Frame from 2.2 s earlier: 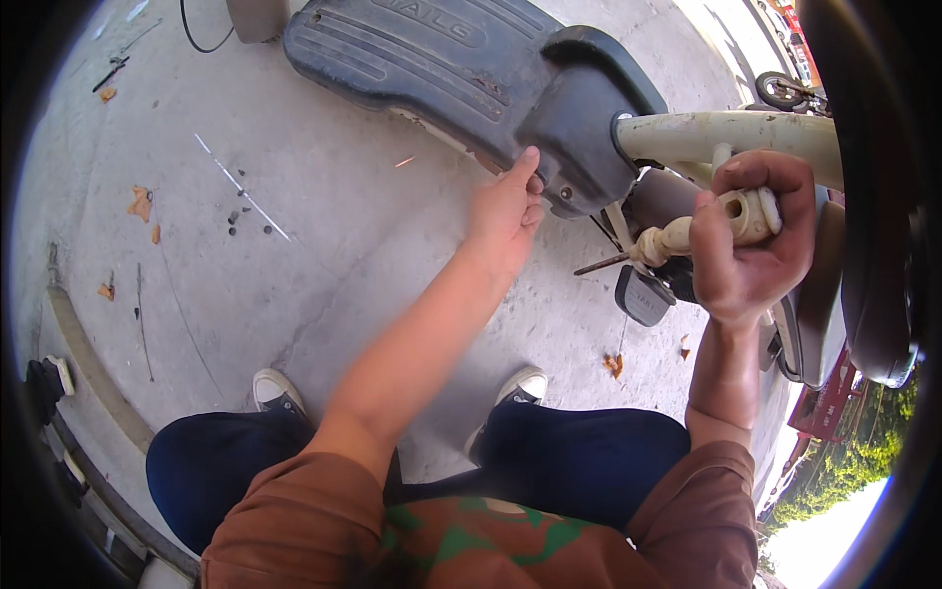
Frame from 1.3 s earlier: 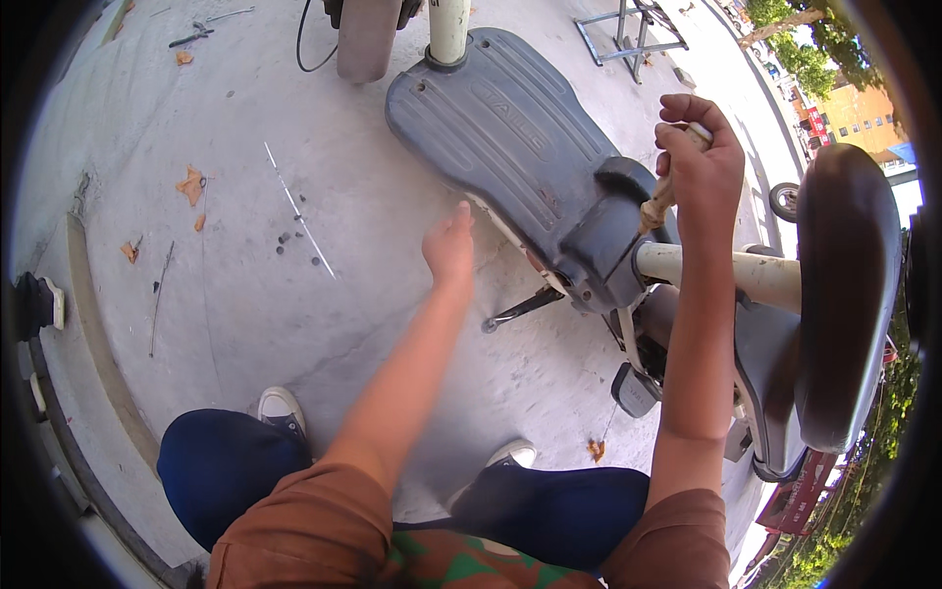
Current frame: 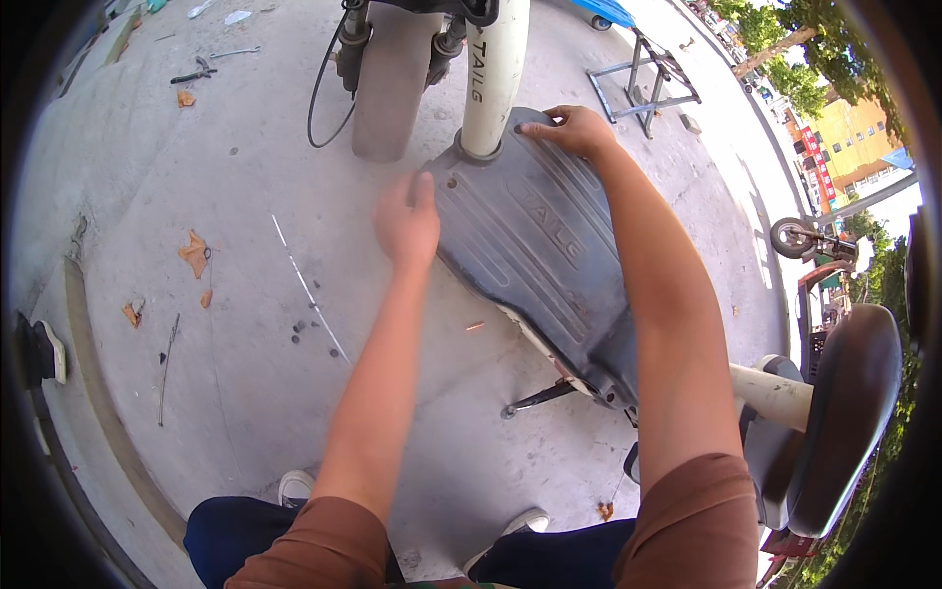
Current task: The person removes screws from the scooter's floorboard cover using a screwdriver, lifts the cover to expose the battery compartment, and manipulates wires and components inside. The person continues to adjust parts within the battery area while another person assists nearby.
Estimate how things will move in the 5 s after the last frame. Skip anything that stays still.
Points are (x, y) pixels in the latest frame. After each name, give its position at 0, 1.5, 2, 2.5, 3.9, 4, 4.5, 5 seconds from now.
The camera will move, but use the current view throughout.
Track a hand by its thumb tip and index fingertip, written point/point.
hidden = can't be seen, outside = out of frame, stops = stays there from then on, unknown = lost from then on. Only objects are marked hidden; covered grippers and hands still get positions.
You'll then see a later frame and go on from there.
gray plastic floorboard cover: (548, 243) (547, 254) (563, 231) (560, 245) (616, 180) (564, 181) (476, 237) (445, 346)
cream-handled screwdriver: hidden hidden (631, 105) hidden (848, 266) (848, 260) (849, 240) hidden
left hand: (425, 177)/(410, 174) (432, 167)/(420, 171) (460, 173)/(447, 175) (453, 200)/(446, 193) (589, 286)/(569, 239) (513, 254)/(485, 193) (347, 287)/(363, 247) (365, 366)/(380, 343)
right hand: (520, 131)/(554, 117) (496, 109)/(494, 94) (544, 61)/(532, 46) (635, 16)/(639, 7) (786, 239)/(770, 217) (787, 237)/(771, 211) (785, 215)/(775, 188) (826, 205)/(823, 154)

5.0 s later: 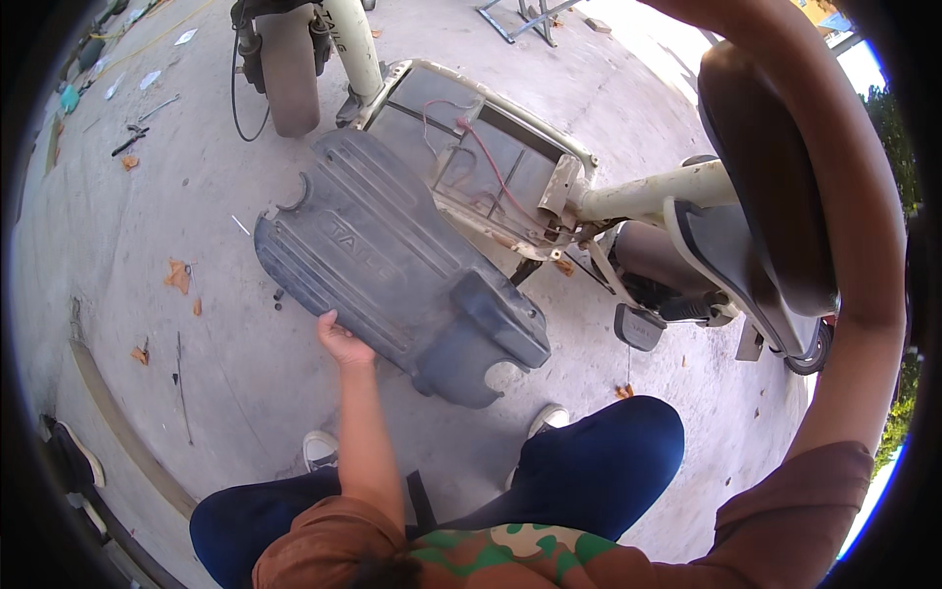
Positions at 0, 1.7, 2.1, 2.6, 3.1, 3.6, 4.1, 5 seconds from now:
gray plastic floorboard cover: (395, 272) (540, 365) (557, 375) (586, 387) (619, 400) stops
left hand: (331, 313)/(338, 290) (389, 367)/(385, 372) (451, 360)/(430, 375) (523, 394)/(499, 395) (386, 357)/(390, 364) (279, 309)/(276, 304) (316, 289)/(313, 286) (421, 315)/(419, 312)
right hand: outside (652, 388)/(651, 358) (660, 400)/(662, 370) (679, 420)/(682, 399) (687, 490)/(694, 472) (548, 284)/(543, 274) (538, 247)/(540, 236) (531, 241)/(540, 239)

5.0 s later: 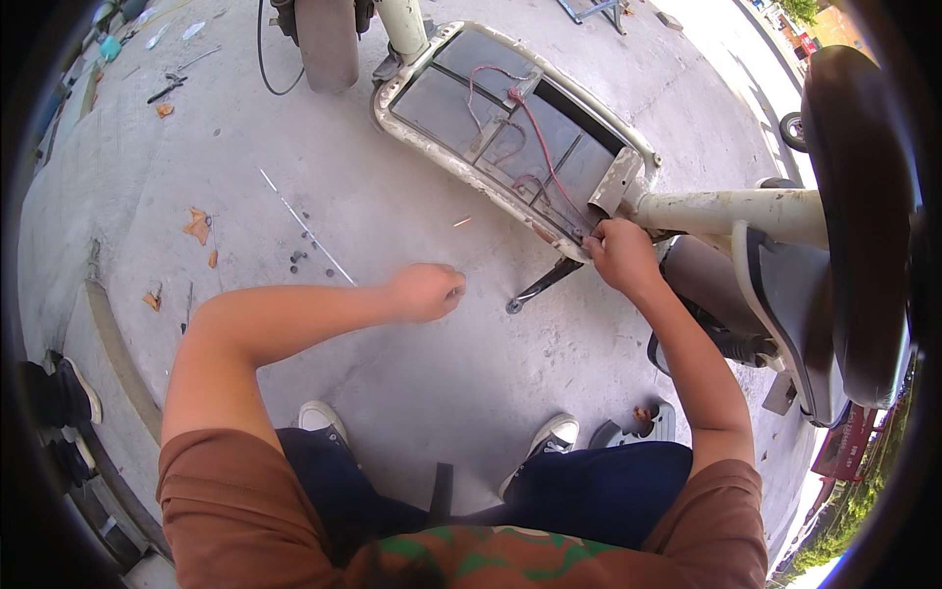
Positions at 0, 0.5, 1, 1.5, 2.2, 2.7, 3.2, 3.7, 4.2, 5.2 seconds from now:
cream-handled screwdriver: hidden hidden hidden (602, 255) (562, 164) (578, 171) (570, 173) (626, 263) (567, 258) (520, 259)
red battery cable with terminal cap: (551, 169) (549, 164) (554, 167) (544, 145) (523, 114) (545, 145) (545, 145) (545, 145) (545, 145) (552, 148)
left hand: (455, 298)/(453, 294) (471, 97)/(463, 84) (516, 91)/(501, 114) (521, 108)/(508, 133) outside outside outside outside outside (505, 107)/(513, 102)
right hand: (589, 242)/(599, 241) (589, 244)/(600, 244) (588, 241)/(599, 244) (573, 176)/(564, 184) (539, 79)/(530, 83) (551, 83)/(554, 95) (549, 84)/(544, 98) (615, 192)/(618, 184) (572, 213)/(565, 198) (492, 254)/(483, 239)

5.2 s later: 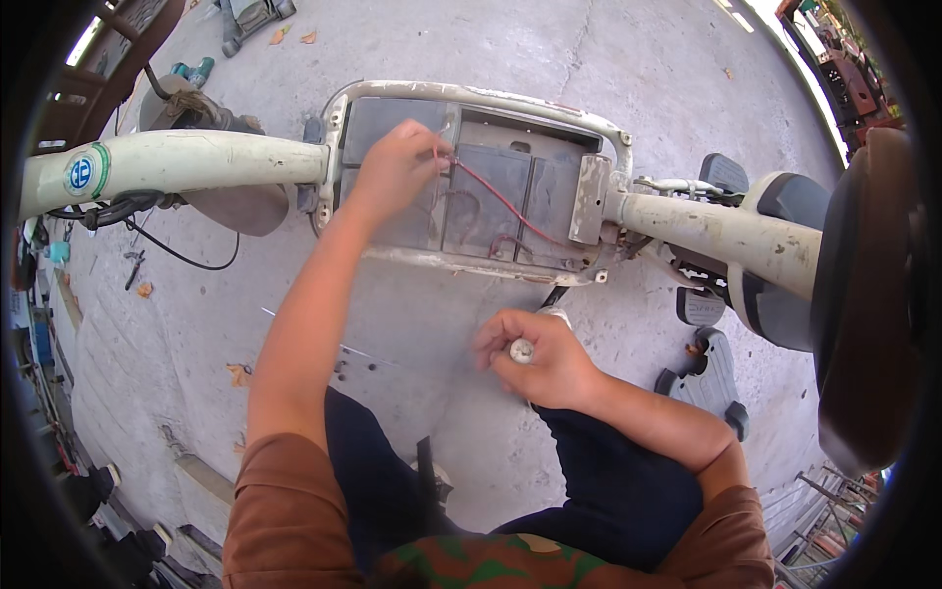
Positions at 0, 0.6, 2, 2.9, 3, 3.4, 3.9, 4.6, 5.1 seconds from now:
cream-handled screwdriver: (521, 352) (501, 358) (533, 335) (535, 193) (530, 203) (533, 214) (531, 215) (530, 204) (532, 201)
red battery cable with terminal cap: (508, 205) (511, 207) (498, 203) (506, 202) (507, 206) (523, 220) (525, 220) (527, 217) (524, 211)
left hand: (440, 161)/(445, 151) (435, 160)/(435, 150) (434, 145)/(438, 135) (444, 156)/(444, 143) (444, 157)/(443, 143) (446, 157)/(443, 144) (450, 160)/(456, 137) (444, 152)/(424, 93) (445, 162)/(453, 101)
right hand: (495, 359)/(482, 349) (476, 368)/(466, 356) (507, 331)/(493, 320) (478, 156)/(487, 149) (470, 168)/(481, 154) (468, 159)/(480, 149) (470, 157)/(479, 146) (461, 165)/(478, 143) (459, 168)/(484, 152)

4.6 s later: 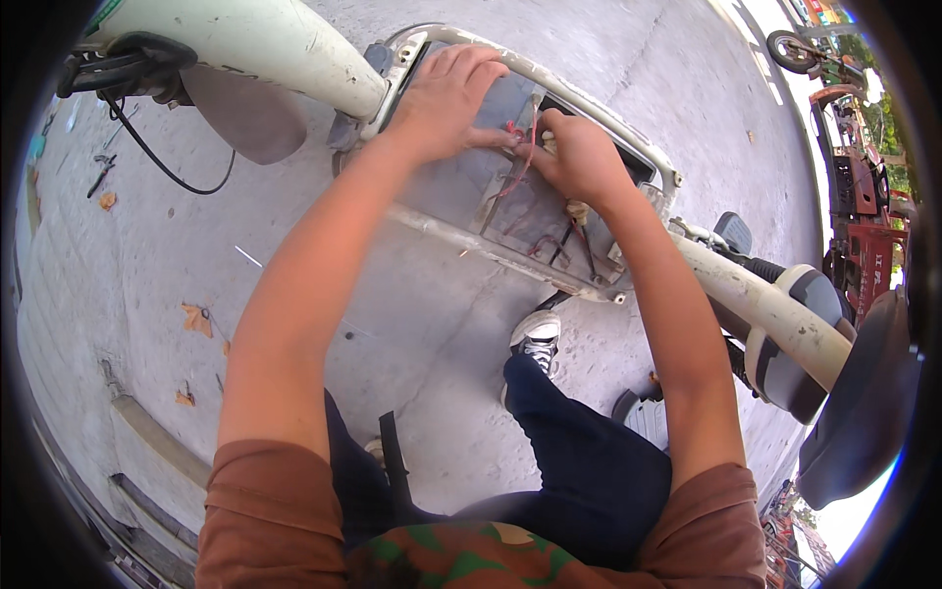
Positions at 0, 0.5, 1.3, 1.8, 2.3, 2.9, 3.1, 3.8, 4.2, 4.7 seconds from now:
cream-handled screwdriver: (577, 211) (583, 209) (585, 210) (597, 224) (595, 221) (584, 223) (585, 224) (588, 231) (586, 215) (600, 201)
red battery cable with terminal cap: (574, 224) (576, 218) (573, 218) (567, 208) (578, 216) (565, 196) (556, 189) (561, 201) (562, 189) (572, 206)
left hand: (507, 130)/(512, 63) (502, 140)/(534, 82) (507, 137)/(537, 89) (504, 109)/(520, 92) (508, 147)/(520, 124) (513, 149)/(525, 133) (514, 146)/(520, 135) (510, 142)/(525, 110) (508, 130)/(523, 107) (508, 134)/(517, 107)
right hand: (520, 149)/(541, 133) (519, 152)/(547, 144) (521, 150)/(542, 135) (548, 156)/(552, 150) (531, 159)/(546, 174) (530, 142)/(538, 165) (526, 144)/(531, 171) (529, 154)/(521, 171) (527, 134)/(525, 158) (530, 137)/(542, 141)

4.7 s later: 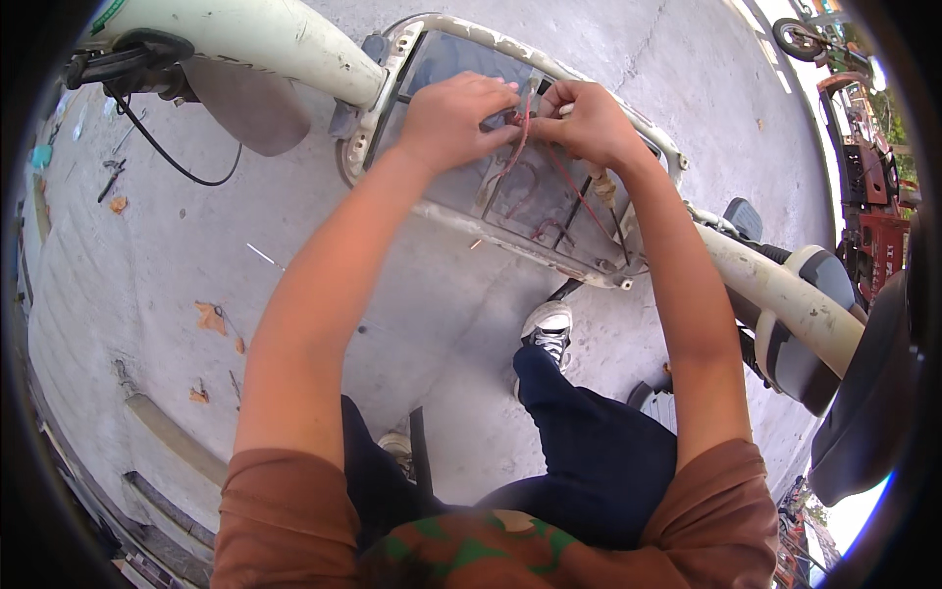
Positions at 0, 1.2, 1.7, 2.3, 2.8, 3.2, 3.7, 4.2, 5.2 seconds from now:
cream-handled screwdriver: (603, 186) (574, 160) (608, 165) (610, 216) (627, 258) (612, 277) (595, 344) (601, 359) (603, 361)
red battery cable with terminal cap: (574, 191) (589, 193) (579, 173) (582, 223) (615, 230) (568, 249) (551, 328) (554, 339) (558, 370)
left hand: (508, 122)/(516, 95) (496, 60)/(496, 43) (498, 54)/(489, 47) (490, 61)/(490, 47) (494, 80)/(496, 61) (553, 246)/(548, 239) (540, 345)/(551, 308) (542, 337)/(542, 337) (565, 355)/(539, 375)
right hand: (530, 124)/(543, 128) (523, 126)/(557, 91) (520, 94)/(553, 89) (534, 153)/(546, 146) (604, 174)/(593, 177) (575, 263)/(580, 255) (560, 344)/(571, 332) (562, 361)/(571, 350) (567, 385)/(565, 374)

